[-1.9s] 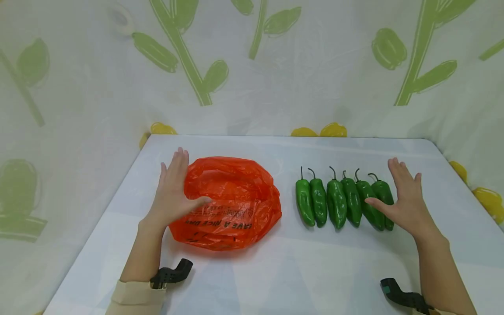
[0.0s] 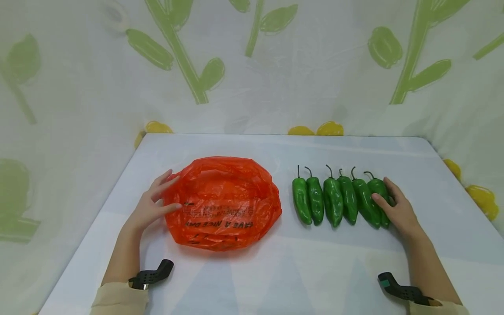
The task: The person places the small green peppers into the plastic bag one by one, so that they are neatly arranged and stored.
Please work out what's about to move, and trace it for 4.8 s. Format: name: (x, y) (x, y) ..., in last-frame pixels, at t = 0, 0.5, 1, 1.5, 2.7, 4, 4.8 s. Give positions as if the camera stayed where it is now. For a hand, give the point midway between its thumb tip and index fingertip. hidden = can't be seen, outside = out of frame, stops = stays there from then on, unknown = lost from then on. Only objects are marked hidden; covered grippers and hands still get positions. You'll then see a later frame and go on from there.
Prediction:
small green pepper: (380, 199) (381, 200) (381, 199) (385, 200) (375, 189) (324, 192) (294, 190)
right hand: (381, 186) (383, 186) (384, 186) (385, 189) (373, 178) (316, 186) (286, 187)

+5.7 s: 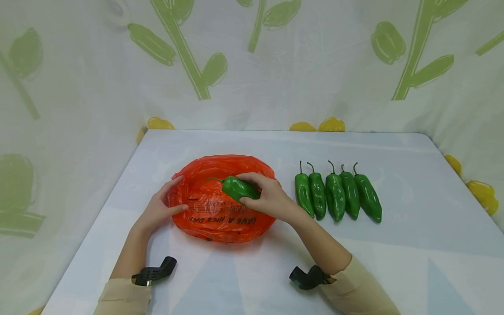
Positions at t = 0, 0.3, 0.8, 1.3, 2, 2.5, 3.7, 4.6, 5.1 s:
small green pepper: (243, 190) (234, 187) (232, 190) (232, 187) (234, 183) stops
right hand: (237, 190) (229, 185) (227, 185) (230, 185) (231, 180) (228, 183) (260, 180) (292, 175) (311, 173)

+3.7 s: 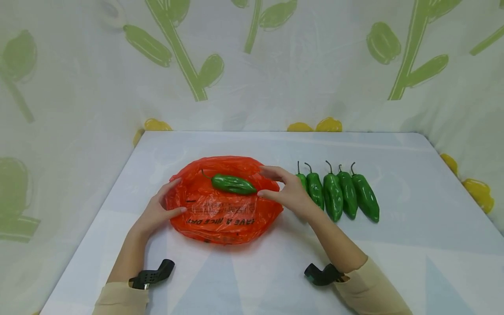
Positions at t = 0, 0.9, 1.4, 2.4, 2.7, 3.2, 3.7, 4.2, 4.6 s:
right hand: (258, 181) (290, 175) (309, 173) (348, 181) (356, 182) (365, 183) stops

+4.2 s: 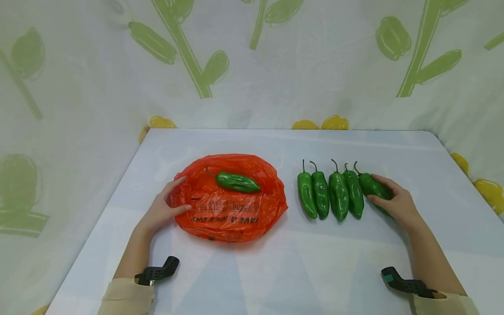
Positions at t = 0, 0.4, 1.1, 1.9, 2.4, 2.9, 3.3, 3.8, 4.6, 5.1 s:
small green pepper: (377, 193) (379, 193) (378, 190) (362, 186) (352, 187) (338, 187) (328, 185) (312, 183) (279, 182) (256, 185)
right hand: (370, 184) (372, 183) (371, 182) (354, 180) (344, 181) (332, 184) (321, 183) (305, 181) (272, 183) (249, 185)

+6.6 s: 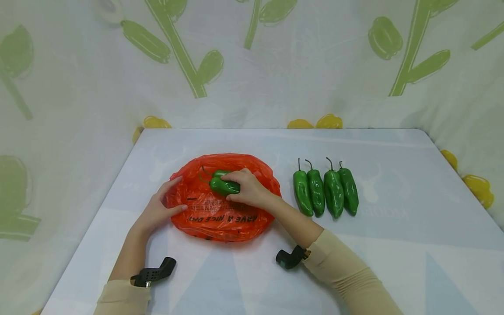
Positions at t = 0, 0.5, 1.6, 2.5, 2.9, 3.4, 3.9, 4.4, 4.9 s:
right hand: (221, 189) (222, 190) (230, 184) (254, 177) (269, 177) (288, 176) (310, 174) (332, 176) (343, 177)

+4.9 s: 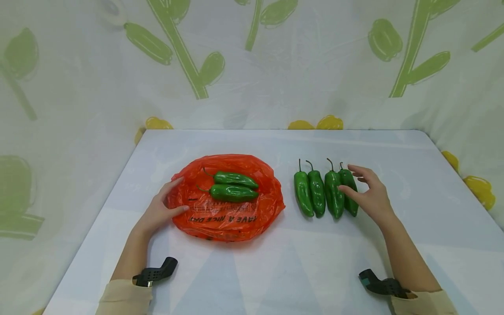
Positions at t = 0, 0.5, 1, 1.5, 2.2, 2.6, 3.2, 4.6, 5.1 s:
small green pepper: (349, 192) (349, 192) (350, 192) (351, 191) (355, 190) (355, 188) (359, 183) (337, 175) (322, 176)
right hand: (343, 178) (346, 180) (349, 181) (349, 182) (350, 180) (354, 179) (357, 175) (335, 171) (318, 171)

